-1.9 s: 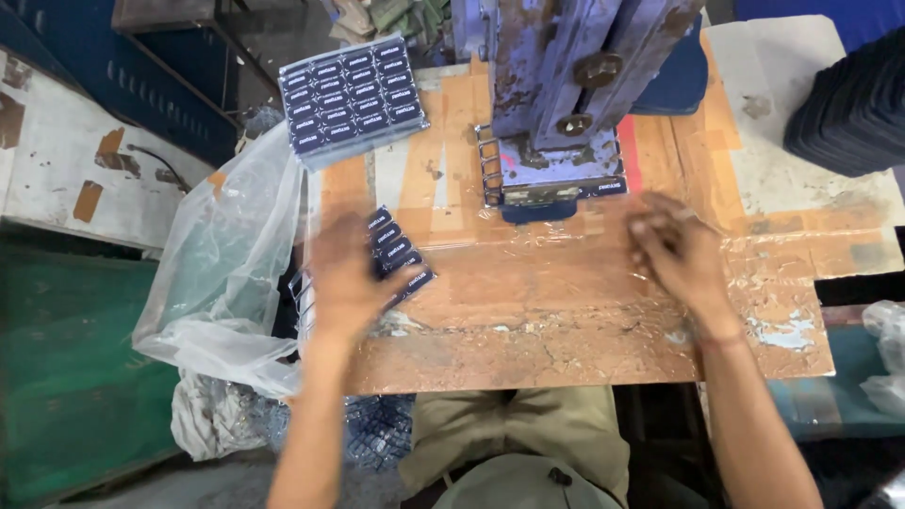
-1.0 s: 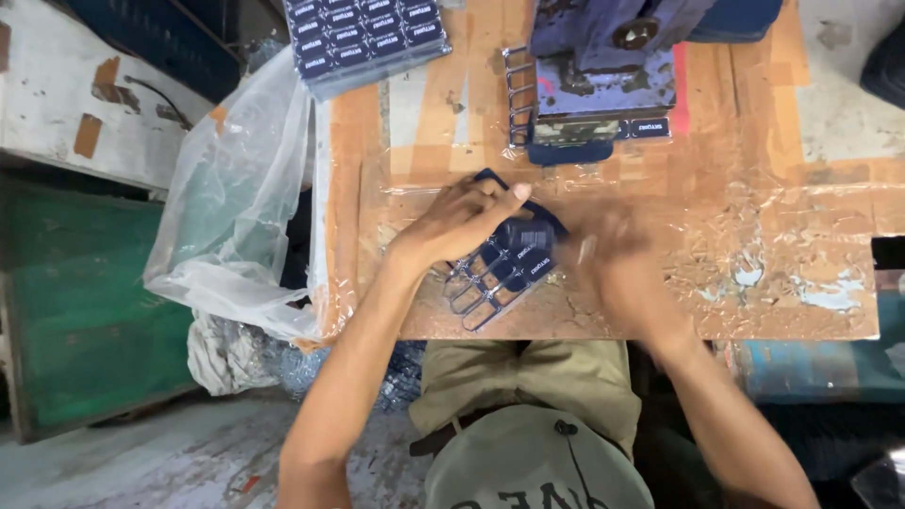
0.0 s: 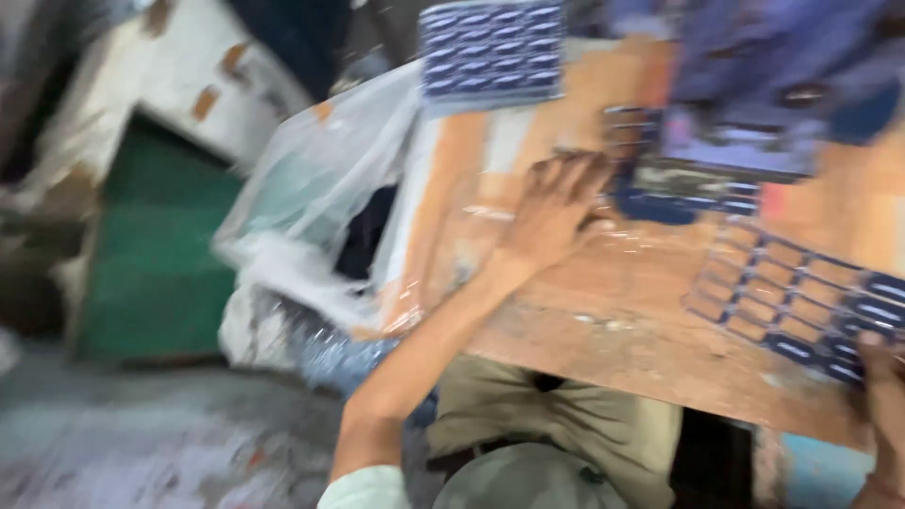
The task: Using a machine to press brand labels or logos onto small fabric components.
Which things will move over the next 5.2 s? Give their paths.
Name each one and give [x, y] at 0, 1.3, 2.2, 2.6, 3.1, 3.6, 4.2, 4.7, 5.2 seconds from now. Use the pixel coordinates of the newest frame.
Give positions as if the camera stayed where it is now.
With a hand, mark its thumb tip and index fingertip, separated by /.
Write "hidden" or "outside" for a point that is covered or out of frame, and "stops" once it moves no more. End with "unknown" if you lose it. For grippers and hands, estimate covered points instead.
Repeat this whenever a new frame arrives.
navy label transfer sheet: hidden [840, 331] [840, 331] [855, 389] [639, 207] [620, 154] [621, 147] [624, 148] [630, 146]
navy label transfer sheet: [672, 173] [498, 229] [436, 227] stops
navy fabric piece: [659, 206] [496, 276] [424, 268] stops
navy fabric piece: hidden [715, 244] [662, 204] [665, 205] [663, 212] [672, 202] stops
left hand: [599, 226]/[594, 174] [486, 294]/[468, 287] [622, 268]/[621, 218] [624, 270]/[619, 216] [626, 279]/[616, 218] [630, 262]/[615, 201] [626, 245]/[613, 193] stops

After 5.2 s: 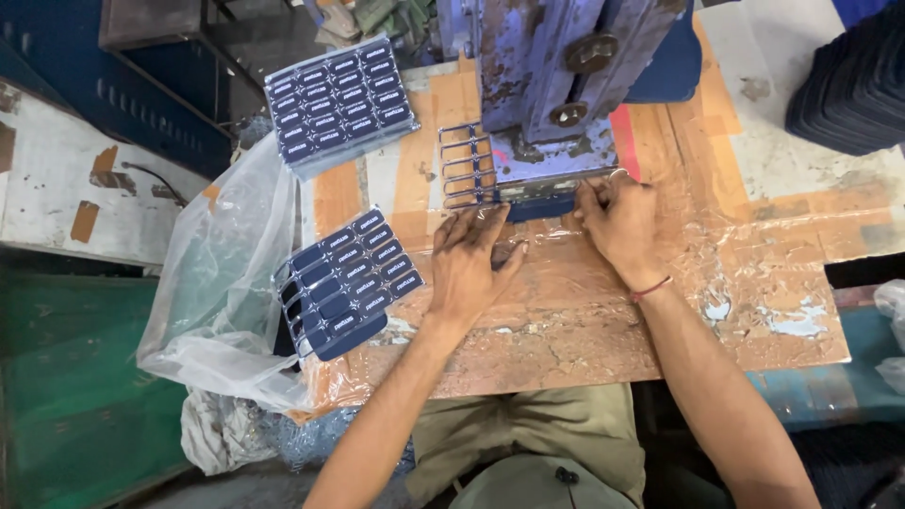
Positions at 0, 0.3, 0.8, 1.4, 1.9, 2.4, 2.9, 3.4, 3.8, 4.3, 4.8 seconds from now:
navy label transfer sheet: [489, 165] [490, 163] [478, 184] [478, 184] [478, 184] [478, 184] [520, 232] [366, 276] [363, 283] stops
navy label transfer sheet: [348, 280] [348, 280] [298, 335] [480, 314] [648, 253] [696, 240] [726, 293] [726, 293] [726, 293] [726, 293] [610, 279]
navy fabric piece: [344, 327] [344, 327] [290, 380] [500, 303] [444, 292] hidden hidden hidden hidden hidden hidden
navy fabric piece: [540, 206] [540, 206] [540, 206] [540, 206] [540, 206] [540, 206] [535, 247] [388, 297] stops
navy fabric piece: hidden hidden hidden hidden hidden hidden hidden [669, 153] [544, 213] stops
left hand: [525, 247]/[503, 206] [524, 249]/[505, 207] [310, 365]/[284, 351] [460, 251]/[477, 247] [510, 321]/[499, 285] [492, 244]/[474, 192] [488, 289]/[487, 280] [353, 341]/[342, 319] [535, 281]/[515, 222] [539, 273]/[515, 224] [543, 284]/[517, 229]
right hand: [583, 184]/[586, 194] [584, 183]/[592, 193] [623, 313]/[620, 288] [532, 277]/[521, 259] [690, 276]/[694, 271] [774, 271]/[768, 269] [688, 173]/[720, 125] [683, 220]/[681, 195] [559, 276]/[569, 221] [665, 267]/[693, 249] [685, 279]/[678, 275]

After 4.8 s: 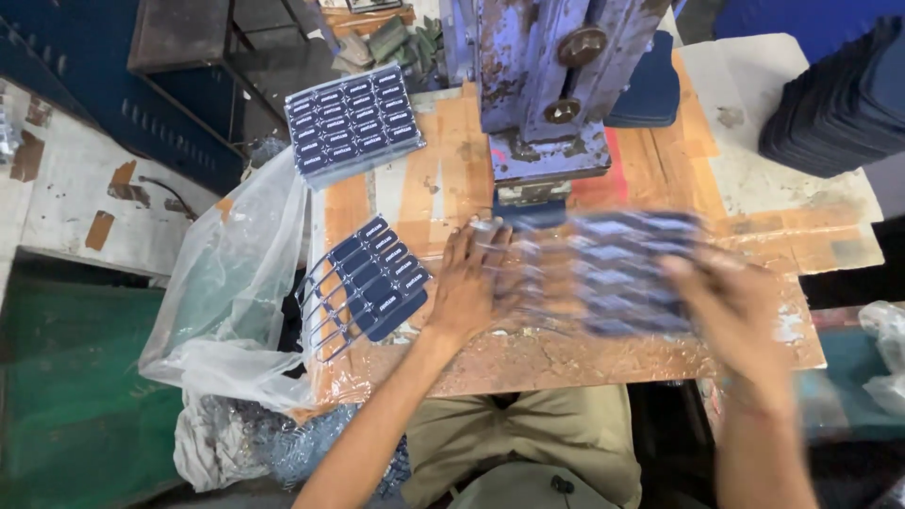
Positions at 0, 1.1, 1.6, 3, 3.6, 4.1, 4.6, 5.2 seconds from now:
navy label transfer sheet: [362, 283] [362, 283] [362, 283] [478, 357] [659, 246] [694, 268] stops
navy label transfer sheet: [594, 273] [519, 235] [520, 238] [504, 233] [504, 233] [518, 238] [400, 326] [358, 311]
navy fabric piece: [386, 298] [386, 298] [386, 298] [500, 302] [298, 292] hidden hidden hidden
navy fabric piece: [530, 212] [532, 206] [535, 209] [517, 213] [517, 213] [534, 207] [378, 252] [350, 247]
navy fabric piece: hidden hidden hidden hidden hidden hidden [640, 71] [549, 223]
left hand: [532, 283]/[508, 230] [507, 267]/[503, 228] [506, 265]/[502, 229] [486, 260]/[470, 294] [364, 295]/[362, 268] [528, 210]/[495, 173] [386, 297]/[378, 293] [486, 272]/[465, 220]
right hand: [665, 276]/[660, 272] [573, 235]/[579, 200] [574, 234]/[579, 200] [551, 376]/[545, 373] [720, 272]/[721, 271] [751, 273]/[776, 265] [645, 117]/[649, 85] [550, 305]/[565, 249]

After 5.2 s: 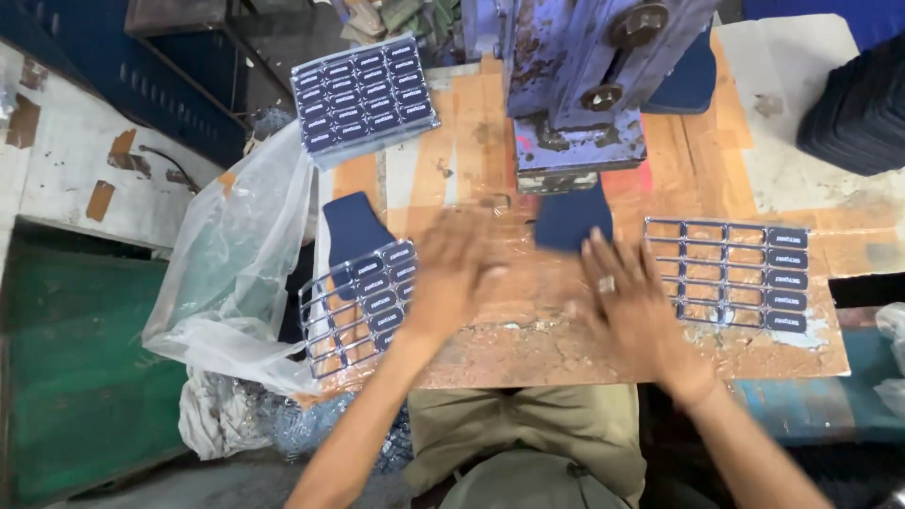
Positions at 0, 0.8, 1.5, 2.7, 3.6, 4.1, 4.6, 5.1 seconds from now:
navy label transfer sheet: [725, 274] [749, 272] [516, 230] [505, 231] [497, 224] [497, 224] [497, 224] [507, 237]
navy label transfer sheet: [362, 307] [362, 307] [362, 307] [362, 307] [513, 327] [533, 386] [656, 256] [710, 280]
navy fabric piece: [361, 243] [361, 243] [361, 243] [361, 243] [498, 255] [500, 266] [260, 297] hidden
navy fabric piece: [573, 216] [552, 198] [553, 193] [550, 201] [547, 201] [547, 201] [547, 201] [558, 198]
left hand: [503, 265]/[484, 210] [544, 260]/[523, 207] [538, 274]/[528, 217] [548, 282]/[518, 213] [514, 276]/[505, 266] [511, 262]/[502, 254] [258, 282]/[220, 277] [546, 201]/[518, 154]
right hand: [569, 301]/[588, 244] [777, 286]/[828, 280] [574, 253]/[571, 236] [567, 239]/[570, 202] [548, 289]/[549, 272] [589, 376]/[580, 371] [735, 247]/[749, 228] [786, 239]/[820, 213]

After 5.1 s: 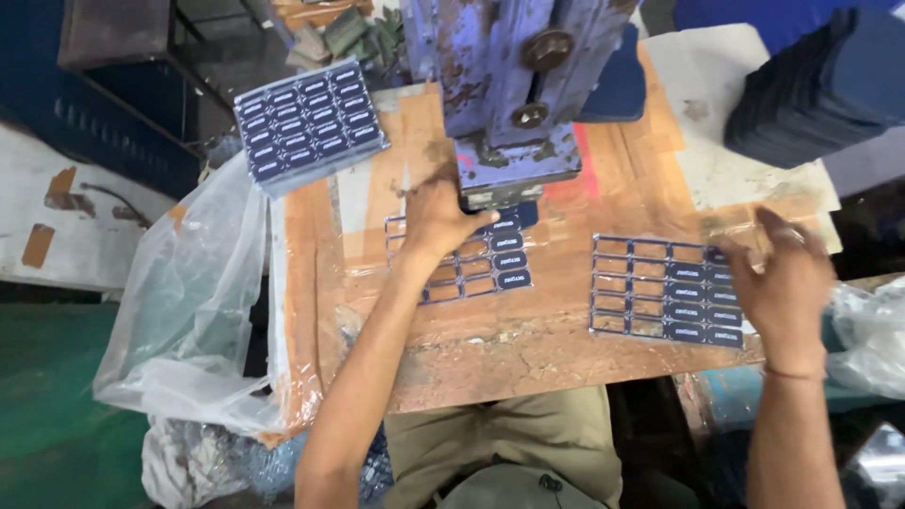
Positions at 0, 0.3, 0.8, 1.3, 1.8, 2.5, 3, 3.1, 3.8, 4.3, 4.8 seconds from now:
navy label transfer sheet: [460, 257] [404, 323] [354, 340] [327, 347] [327, 347] [327, 347] [327, 347] [327, 347] [327, 347] [298, 385] [440, 359]
navy label transfer sheet: [667, 291] [667, 291] [667, 291] [667, 291] [667, 291] [491, 264] [482, 229] [481, 230] [484, 232] [472, 229] [472, 229]
navy fabric piece: [506, 215] [414, 231] [360, 247] [346, 263] [346, 263] [346, 263] [346, 263] [346, 263] [346, 263] [249, 318] [447, 268]
navy fabric piece: hidden [601, 72] [637, 153] [495, 220] [496, 212] [503, 211] [501, 217] [500, 218] [505, 223] [487, 219] [487, 219]
left hand: [495, 219]/[464, 175] [414, 277]/[412, 266] [365, 295]/[363, 296] [479, 274]/[458, 223] [489, 273]/[474, 230] [495, 305]/[479, 235] [469, 261]/[471, 237] [469, 259]/[471, 235] [479, 276]/[468, 238] [298, 339]/[283, 318] [465, 285]/[463, 283]
right hand: [716, 240]/[742, 215] [610, 112]/[619, 68] [641, 200]/[638, 192] [516, 273]/[521, 226] [628, 293]/[680, 260] [544, 263]/[542, 229] [533, 234]/[546, 195] [533, 234]/[546, 195] [538, 240]/[552, 201] [572, 332]/[567, 312] [478, 305]/[477, 295]

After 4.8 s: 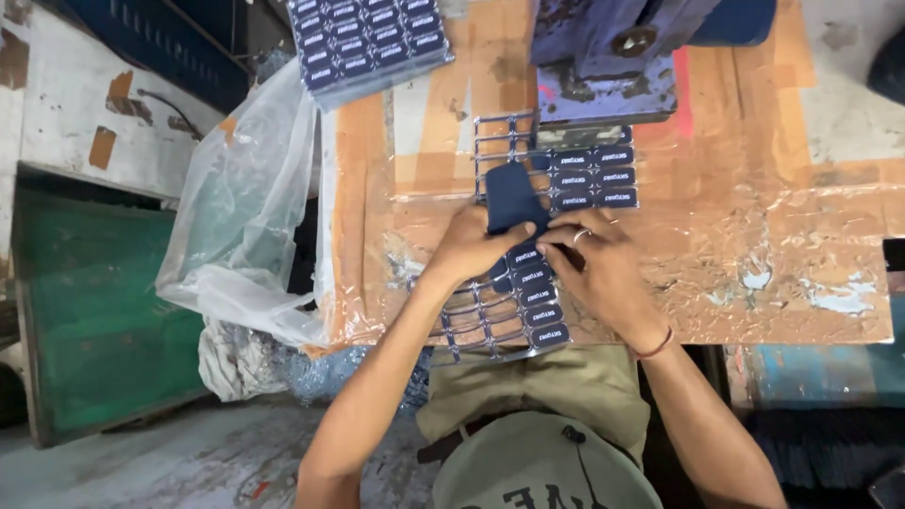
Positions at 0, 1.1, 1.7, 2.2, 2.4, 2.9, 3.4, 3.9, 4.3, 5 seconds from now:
navy label transfer sheet: [498, 304] [680, 251] [808, 270] [808, 270] [808, 270] [808, 270] [749, 319] [536, 174] stops
navy label transfer sheet: [556, 164] [556, 164] [461, 233] [408, 245] [390, 254] stops
navy fabric piece: [568, 160] [568, 160] [462, 159] [385, 183] [383, 197] stops
navy fabric piece: hidden hidden outside [612, 208] [607, 151] [590, 146] [588, 151] [595, 150] stops
left hand: [531, 228]/[528, 226] [451, 175]/[385, 124] [459, 213]/[454, 202] [430, 225]/[373, 171] [559, 221]/[543, 156] [578, 216]/[564, 162] [578, 225]/[558, 165] [569, 223]/[556, 170] [554, 199]/[557, 167] [562, 202]/[562, 171]
right hand: [545, 252]/[546, 241] [771, 210]/[786, 201] [755, 44]/outside [614, 314]/[631, 262] [607, 236]/[627, 176] [612, 228]/[629, 182] [795, 344]/[796, 321] [605, 184]/[610, 161] [601, 184]/[613, 156] [605, 187]/[618, 160]

